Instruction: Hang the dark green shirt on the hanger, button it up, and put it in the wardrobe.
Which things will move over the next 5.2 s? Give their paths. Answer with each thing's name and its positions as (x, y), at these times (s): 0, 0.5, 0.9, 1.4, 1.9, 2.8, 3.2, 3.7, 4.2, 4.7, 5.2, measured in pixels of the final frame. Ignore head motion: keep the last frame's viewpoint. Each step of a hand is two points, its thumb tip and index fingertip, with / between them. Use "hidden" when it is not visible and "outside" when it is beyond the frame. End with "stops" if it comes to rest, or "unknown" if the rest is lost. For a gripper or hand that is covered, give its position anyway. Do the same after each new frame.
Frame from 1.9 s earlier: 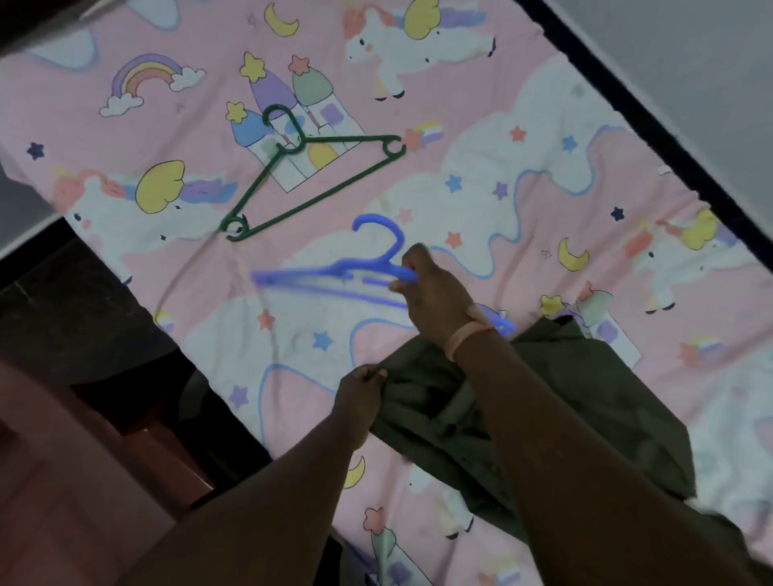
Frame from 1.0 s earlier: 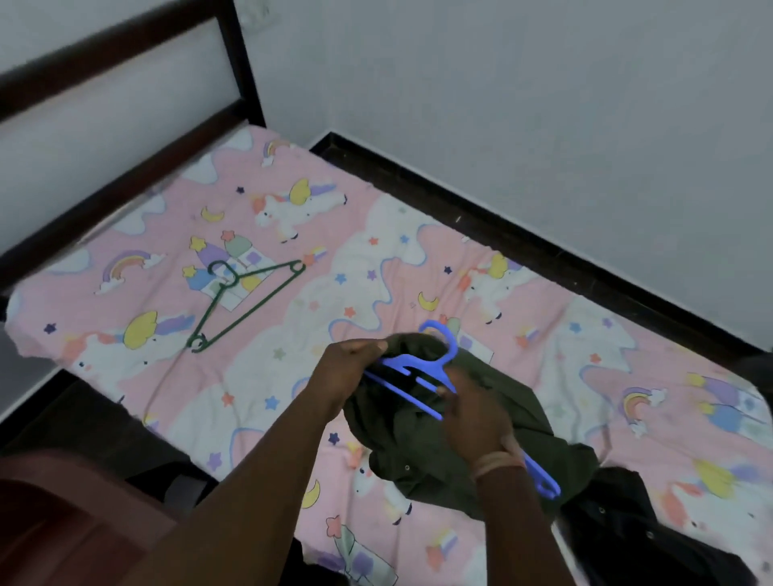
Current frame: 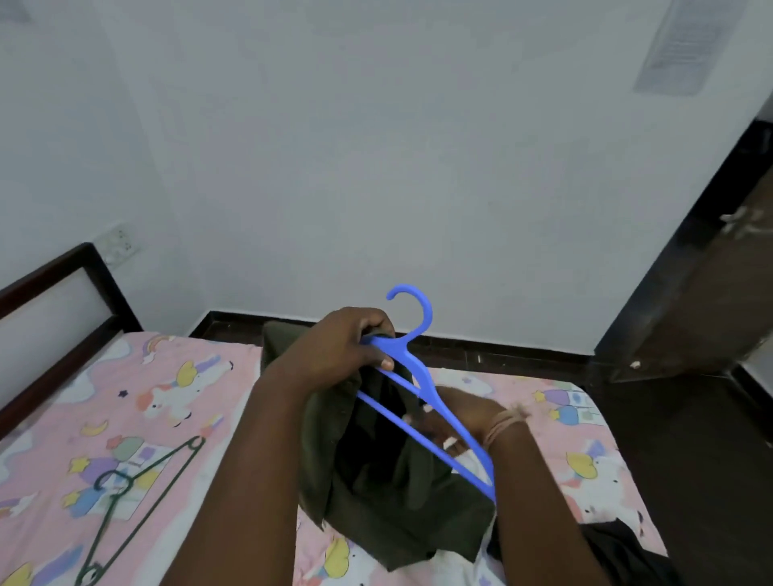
blue plastic hanger: (396, 360) (334, 315) (358, 327) (381, 334) (382, 345) (424, 313) (455, 181) (404, 387) (384, 453) (380, 443) (381, 421)
dark green shirt: (380, 471) (381, 431) (385, 445) (393, 436) (388, 437) (408, 429) (445, 373) (413, 498) (387, 520) (380, 536) (380, 501)
left hand: (386, 364)/(385, 352) (324, 319)/(319, 311) (347, 333)/(344, 325) (373, 342)/(372, 340) (365, 344)/(378, 341) (347, 314)/(346, 329) (346, 182)/(329, 227) (354, 393)/(338, 401) (344, 452)/(341, 470) (346, 459)/(352, 449) (346, 433)/(349, 422)
right hand: (405, 422)/(414, 419) (489, 345)/(496, 358) (487, 303)/(493, 318) (424, 364)/(433, 373) (388, 317)/(370, 324) (469, 286)/(471, 275) (554, 197)/(583, 246) (452, 398)/(472, 414) (419, 458)/(421, 469) (410, 450)/(414, 454) (400, 424)/(400, 420)

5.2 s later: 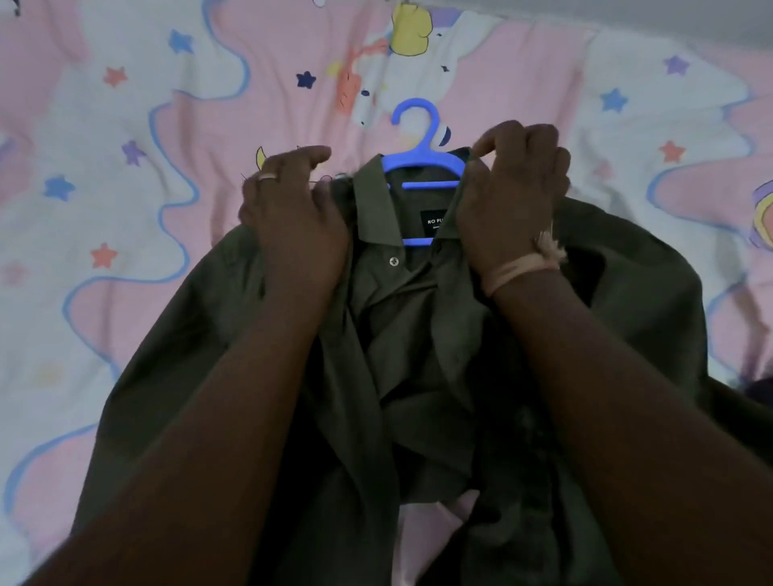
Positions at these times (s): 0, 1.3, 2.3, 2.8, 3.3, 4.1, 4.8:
blue plastic hanger: (423, 164) (418, 182) stops
dark green shirt: (411, 362) (413, 387) (417, 372) (417, 374) (414, 377) (417, 376) (412, 386)
left hand: (319, 191)/(327, 160) (380, 246)/(378, 247) (402, 265)/(408, 263) (406, 267)/(407, 266) (405, 266)/(408, 264) (396, 260)/(403, 280) (379, 310)/(376, 300)
right hand: (485, 169)/(485, 159) (425, 262)/(427, 275) (422, 275)/(419, 277) (430, 276)/(422, 273) (425, 279)/(422, 274) (426, 280)/(422, 280) (404, 319)/(424, 301)

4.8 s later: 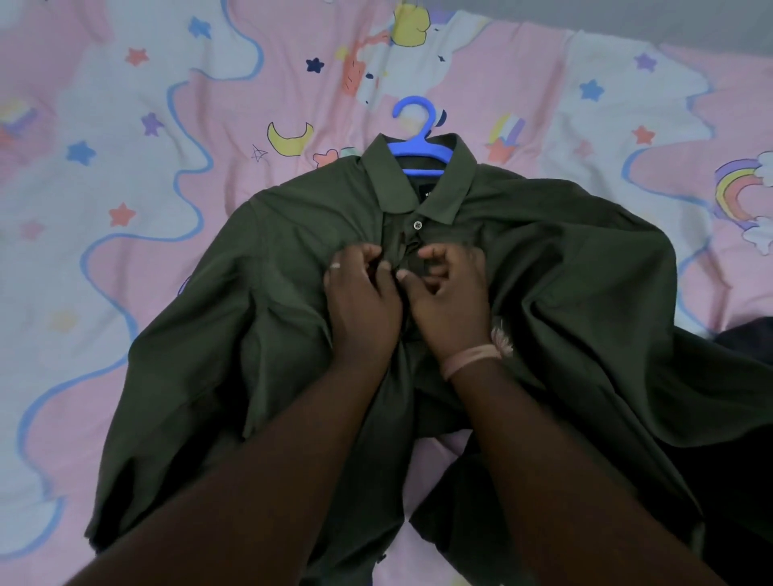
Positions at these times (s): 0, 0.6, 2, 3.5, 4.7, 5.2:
left hand: (380, 267)/(378, 258) (361, 293)/(372, 278) (383, 279)/(383, 281) (379, 288)/(382, 289) (399, 293)/(376, 294) (321, 352)/(322, 342)
right hand: (404, 276)/(422, 258) (401, 292)/(417, 279) (397, 286)/(398, 288) (399, 290)/(394, 287) (410, 303)/(414, 286) (448, 318)/(441, 310)

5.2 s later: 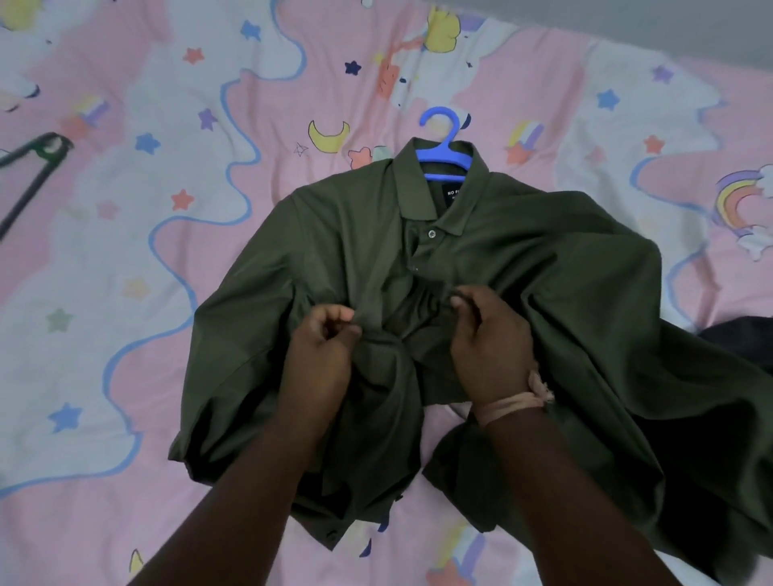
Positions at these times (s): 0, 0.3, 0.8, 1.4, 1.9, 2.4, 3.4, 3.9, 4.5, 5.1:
dark green shirt: (423, 320) (427, 320) (422, 324) (421, 328) (421, 330) (419, 331) (426, 327) (429, 334) (446, 345) (437, 354)
left hand: (353, 326)/(354, 318) (332, 344)/(346, 322) (373, 330)/(368, 324) (379, 330)/(379, 329) (402, 337)/(409, 340) (406, 337)/(411, 342) (405, 350)/(425, 335) (372, 379)/(387, 367) (358, 398)/(377, 368) (375, 399)/(370, 393)
right hand: (464, 303)/(458, 296) (461, 358)/(468, 357) (441, 348)/(443, 351) (428, 351)/(424, 355) (425, 349)/(425, 337) (427, 359)/(423, 341) (427, 375)/(425, 348) (473, 399)/(477, 385) (453, 413)/(468, 448) (430, 433)/(432, 438)

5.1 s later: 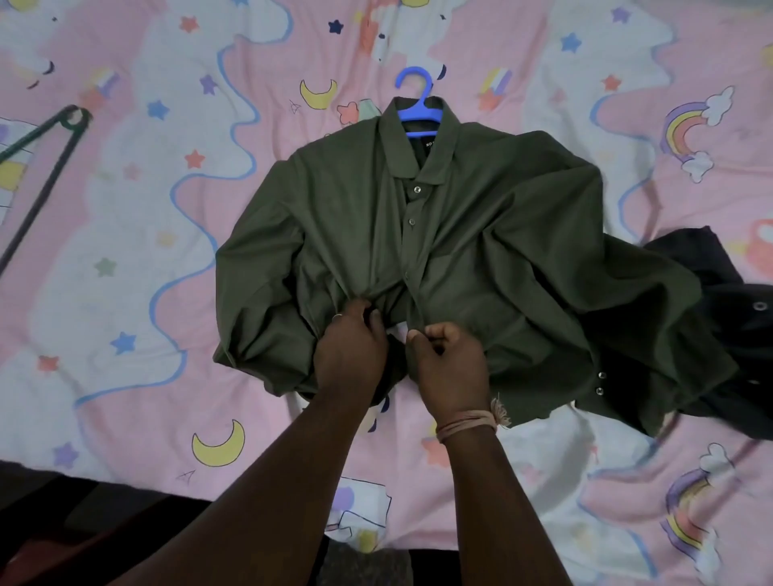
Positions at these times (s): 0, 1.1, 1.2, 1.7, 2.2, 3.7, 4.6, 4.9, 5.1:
dark green shirt: (420, 272) (477, 190) (491, 213) (532, 315) (517, 361) (485, 364) (492, 352) (490, 324) (488, 320)
left hand: (373, 312)/(368, 311) (411, 263)/(442, 243) (426, 257)/(445, 236) (502, 237)/(516, 234) (486, 229)/(500, 237) (481, 197)/(504, 139) (460, 205)/(471, 159) (472, 232)/(420, 230) (451, 153)/(420, 164)
right hand: (416, 329)/(418, 335) (474, 222)/(468, 215) (473, 218)/(469, 205) (568, 274)/(542, 257) (556, 252)/(521, 246) (547, 205)/(532, 219) (647, 137)/(598, 168) (576, 48)/(538, 68) (611, 37)/(576, 43)

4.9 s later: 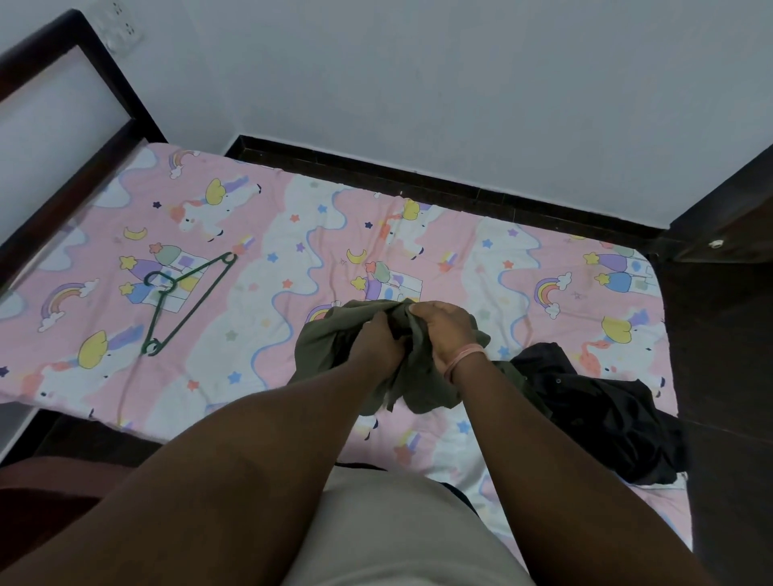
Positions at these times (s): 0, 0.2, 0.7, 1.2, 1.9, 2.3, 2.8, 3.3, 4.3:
dark green shirt: (405, 353) (404, 351) (402, 362) (400, 368) (401, 368) (399, 371) (400, 375) (402, 372) (405, 365)
left hand: (405, 332)/(392, 330) (399, 314)/(394, 314) (398, 319)/(404, 324) (400, 343)/(407, 328) (405, 328)/(403, 324) (407, 329)/(404, 323) (411, 324)/(400, 327) (407, 324)/(407, 321) (414, 326)/(410, 320)
right hand: (413, 306)/(408, 308) (417, 305)/(412, 306) (442, 313)/(455, 333) (414, 337)/(406, 328) (426, 325)/(417, 321) (420, 324)/(418, 318) (423, 333)/(419, 323) (420, 331)/(428, 319) (415, 320)/(425, 307)

